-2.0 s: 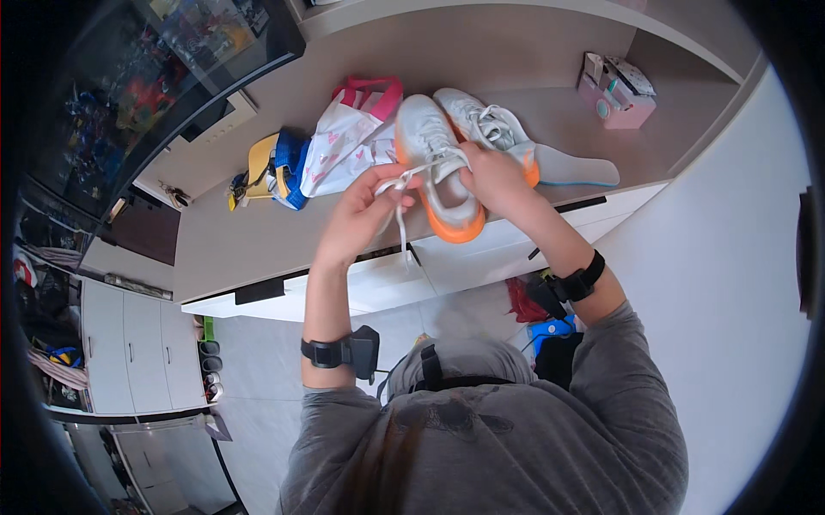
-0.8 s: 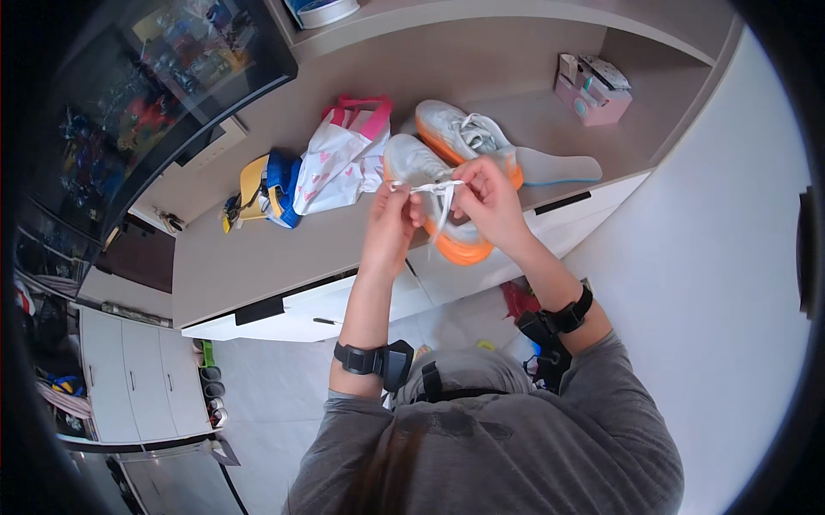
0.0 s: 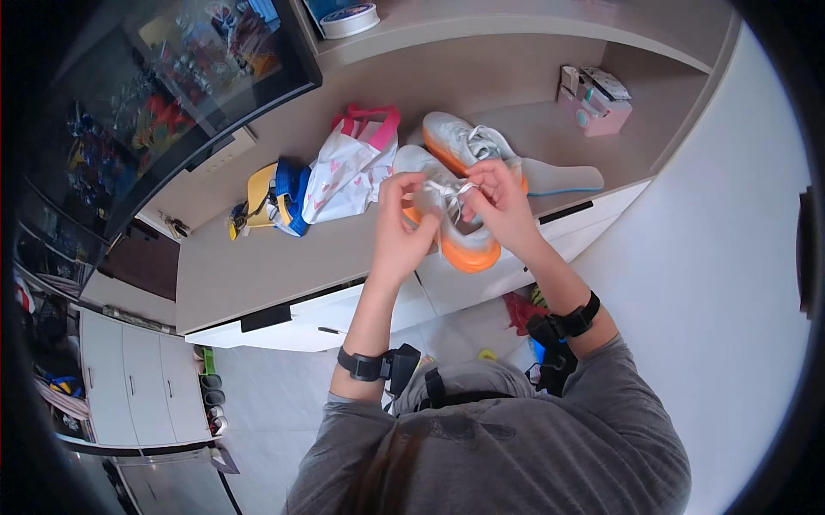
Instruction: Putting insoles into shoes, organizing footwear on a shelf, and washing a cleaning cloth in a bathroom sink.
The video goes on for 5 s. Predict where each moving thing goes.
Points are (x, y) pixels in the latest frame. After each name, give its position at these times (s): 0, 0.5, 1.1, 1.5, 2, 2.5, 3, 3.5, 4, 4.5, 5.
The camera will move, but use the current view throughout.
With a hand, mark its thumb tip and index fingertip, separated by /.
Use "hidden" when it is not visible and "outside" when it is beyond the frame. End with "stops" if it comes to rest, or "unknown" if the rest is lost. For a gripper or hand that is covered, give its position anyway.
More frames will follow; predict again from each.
white and orange sneaker: (449, 209) (445, 207) (442, 208) (446, 210) (451, 208) (447, 209) (447, 206) (451, 202) (447, 206) (446, 208) (426, 226)
left hand: (431, 206)/(429, 188) (411, 188)/(407, 183) (376, 238)/(390, 206) (436, 208)/(449, 192) (447, 205)/(442, 188) (341, 220)/(335, 208) (445, 200)/(443, 190) (456, 189)/(432, 168) (426, 211)/(433, 171) (438, 201)/(440, 182) (413, 184)/(418, 201)
right hand: (467, 191)/(472, 176) (460, 210)/(474, 214) (505, 244)/(486, 241) (472, 202)/(454, 183) (477, 179)/(485, 171) (565, 170)/(574, 156) (466, 210)/(474, 193) (473, 197)/(479, 195) (471, 194)/(470, 196) (463, 189)/(467, 189) (443, 194)/(450, 188)

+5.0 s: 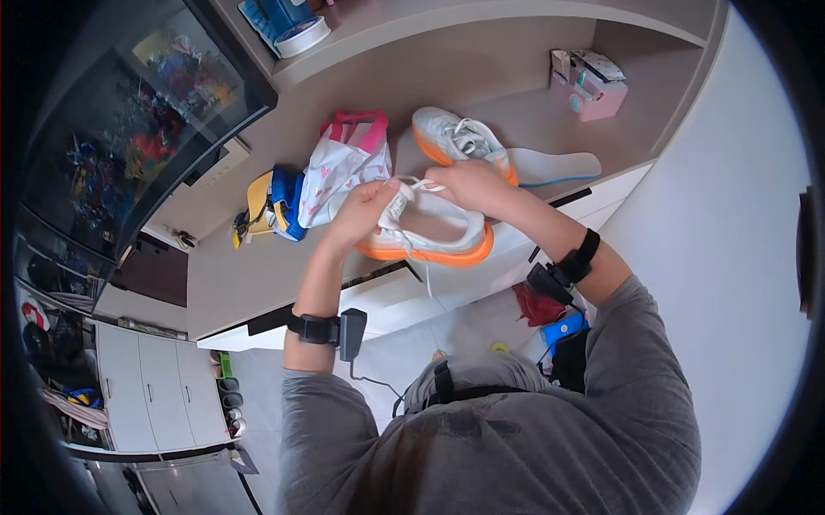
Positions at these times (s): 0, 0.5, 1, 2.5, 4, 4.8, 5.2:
gray insole with blue edge: (554, 166) (554, 166) (546, 167) (421, 208) hidden (448, 232) (462, 243)
left hand: (397, 185)/(406, 201) (376, 184)/(390, 206) (369, 188)/(384, 210) (405, 188)/(412, 197) (403, 195)/(407, 205) (412, 213)/(409, 218) (447, 225)/(442, 217)
right hand: (430, 193)/(438, 187) (438, 180)/(436, 172) (543, 192)/(545, 166) (445, 221)/(450, 221) (446, 230)/(445, 229) (466, 233)/(464, 214) (465, 212)/(471, 210)

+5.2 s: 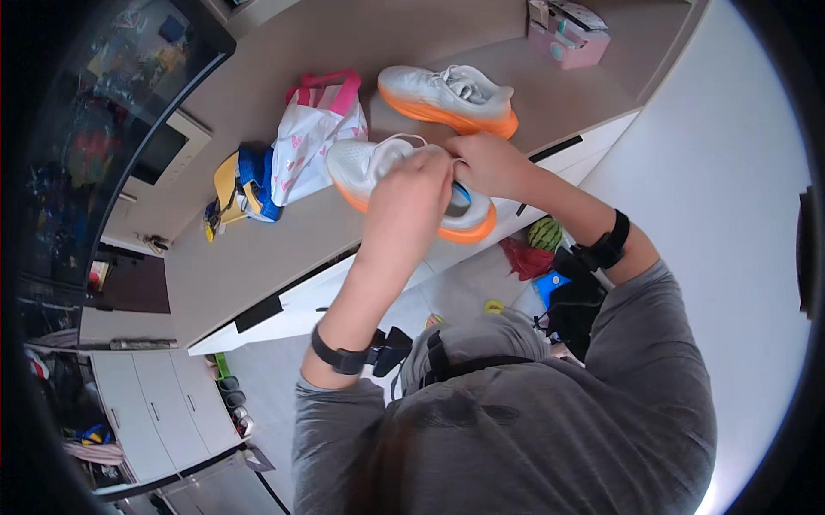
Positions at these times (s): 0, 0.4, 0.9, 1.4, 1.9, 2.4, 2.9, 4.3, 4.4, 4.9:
white and orange sneaker: (407, 188) (408, 194) (399, 191) (392, 192) (392, 196) (395, 191) (398, 151) (391, 149) (394, 153) (406, 154)
gray insole with blue edge: (459, 197) hidden hidden hidden hidden hidden (397, 146) hidden hidden hidden
left hand: (436, 181)/(430, 171) (441, 216)/(431, 215) (419, 235)/(409, 220) (418, 225)/(404, 201) (423, 223)/(401, 210) (419, 220)/(403, 197) (386, 156)/(371, 155) (341, 72)/(353, 74) (362, 54)/(371, 54) (400, 138)/(390, 117)
right hand: (452, 165)/(458, 162) (445, 181)/(450, 182) (440, 189)/(445, 195) (428, 183)/(431, 190) (423, 186)/(425, 187) (433, 183)/(434, 183) (424, 137)/(424, 142) (415, 53)/(413, 47) (393, 52)/(392, 41) (408, 72)/(408, 71)

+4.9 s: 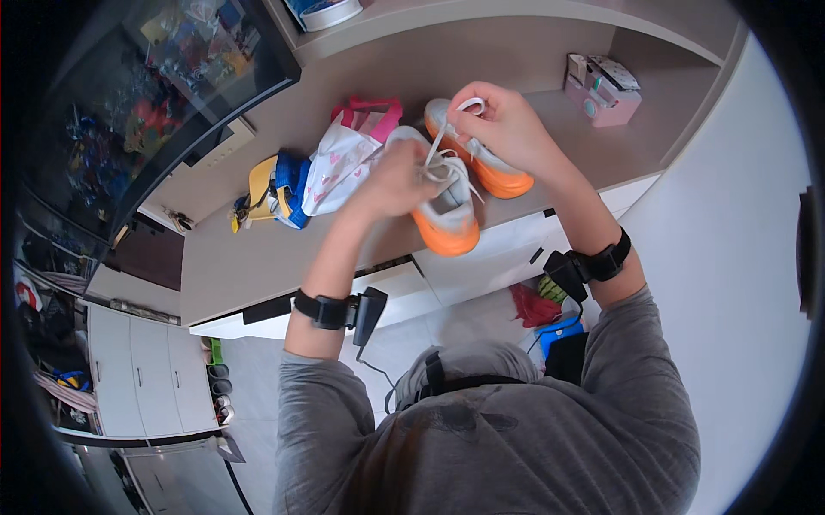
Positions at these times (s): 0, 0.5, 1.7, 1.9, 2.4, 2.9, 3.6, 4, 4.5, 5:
left hand: (436, 174)/(430, 153) (429, 174)/(428, 156) (432, 167)/(423, 157) (433, 170)/(424, 160) (433, 172)/(421, 159) (429, 173)/(423, 161) (429, 172)/(420, 161) (437, 225)/(423, 229) (437, 188)/(435, 173) (425, 178)/(418, 168)
right hand: (453, 118)/(453, 117) (453, 173)/(467, 162) (459, 169)/(465, 161) (472, 197)/(483, 191) (446, 88)/(449, 81) (449, 207)/(448, 206) (461, 155)/(473, 139) (470, 189)/(474, 171) (482, 214)/(486, 190) (449, 210)/(454, 213)

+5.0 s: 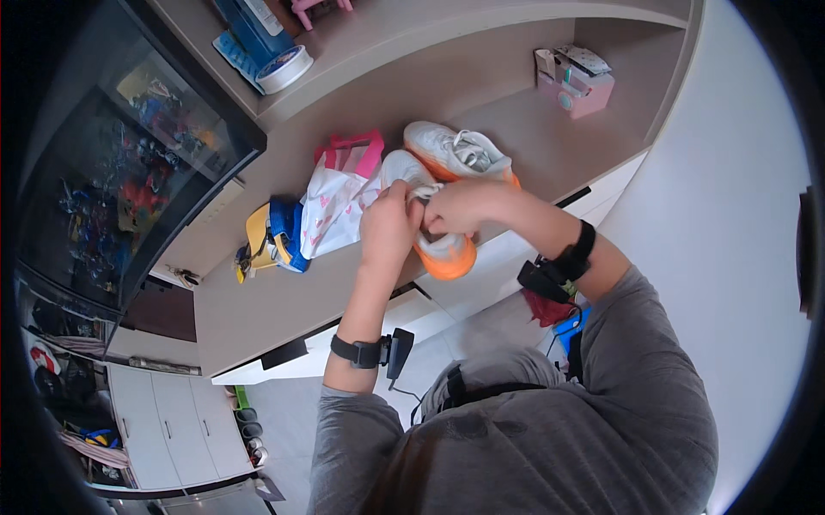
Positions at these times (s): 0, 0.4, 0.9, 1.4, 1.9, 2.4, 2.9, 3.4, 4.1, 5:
white and orange sneaker: (429, 215) (428, 212) (441, 205) (440, 206) (390, 309) (363, 405) (351, 442) (309, 440) (253, 411) (291, 424)
white and orange sneaker: (462, 156) (457, 161) (479, 175) (479, 177) (407, 242) (341, 384) (311, 429) (276, 423) (233, 394) (277, 418)
left hand: (414, 205)/(405, 196) (419, 211)/(404, 207) (437, 199)/(425, 198) (443, 224)/(431, 218) (306, 298)/(310, 293) (287, 417)/(300, 410) (295, 464)/(305, 463) (276, 488)/(284, 487) (235, 451)/(240, 449) (260, 447)/(264, 453)
right hand: (442, 232)/(448, 234) (465, 177)/(475, 170) (490, 198)/(502, 193) (471, 202)/(482, 199) (457, 308)/(459, 290) (377, 411)/(383, 398) (331, 445)/(335, 434) (284, 434)/(286, 425) (229, 405)/(231, 399) (269, 415)/(269, 412)

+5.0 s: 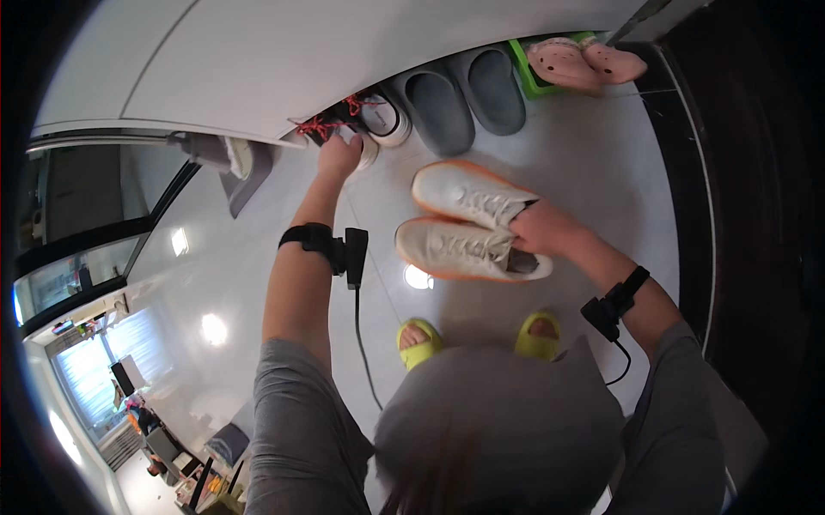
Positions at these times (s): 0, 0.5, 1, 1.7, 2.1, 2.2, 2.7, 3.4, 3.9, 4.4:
white and orange sneaker: (469, 251) (446, 256) (451, 260) (435, 242) (444, 229) (465, 223) (458, 216) (415, 113) (413, 108) (417, 99)
white and orange sneaker: (480, 200) (447, 202) (460, 205) (444, 193) (465, 186) (506, 190) (513, 199) (466, 103) (458, 95) (464, 84)
pair of gray slippers: (462, 98) (462, 98) (468, 101) (497, 160) (594, 198) (590, 205) (594, 197) stops
left hand: (359, 136)/(341, 144) (334, 130)/(324, 132) (340, 128)/(328, 133) (493, 256)/(498, 232) (485, 236)/(486, 231) (501, 242)/(506, 236) (479, 264)/(450, 255) (413, 133)/(415, 138) (438, 142)/(418, 123) (430, 123)/(413, 118)
right hand: (517, 241)/(523, 234) (475, 235)/(481, 226) (449, 85)/(484, 66) (508, 165)/(514, 159) (605, 204)/(611, 206) (606, 233)/(619, 237) (558, 262)/(566, 255) (492, 124)/(501, 136) (468, 137)/(473, 116) (479, 110)/(483, 94)

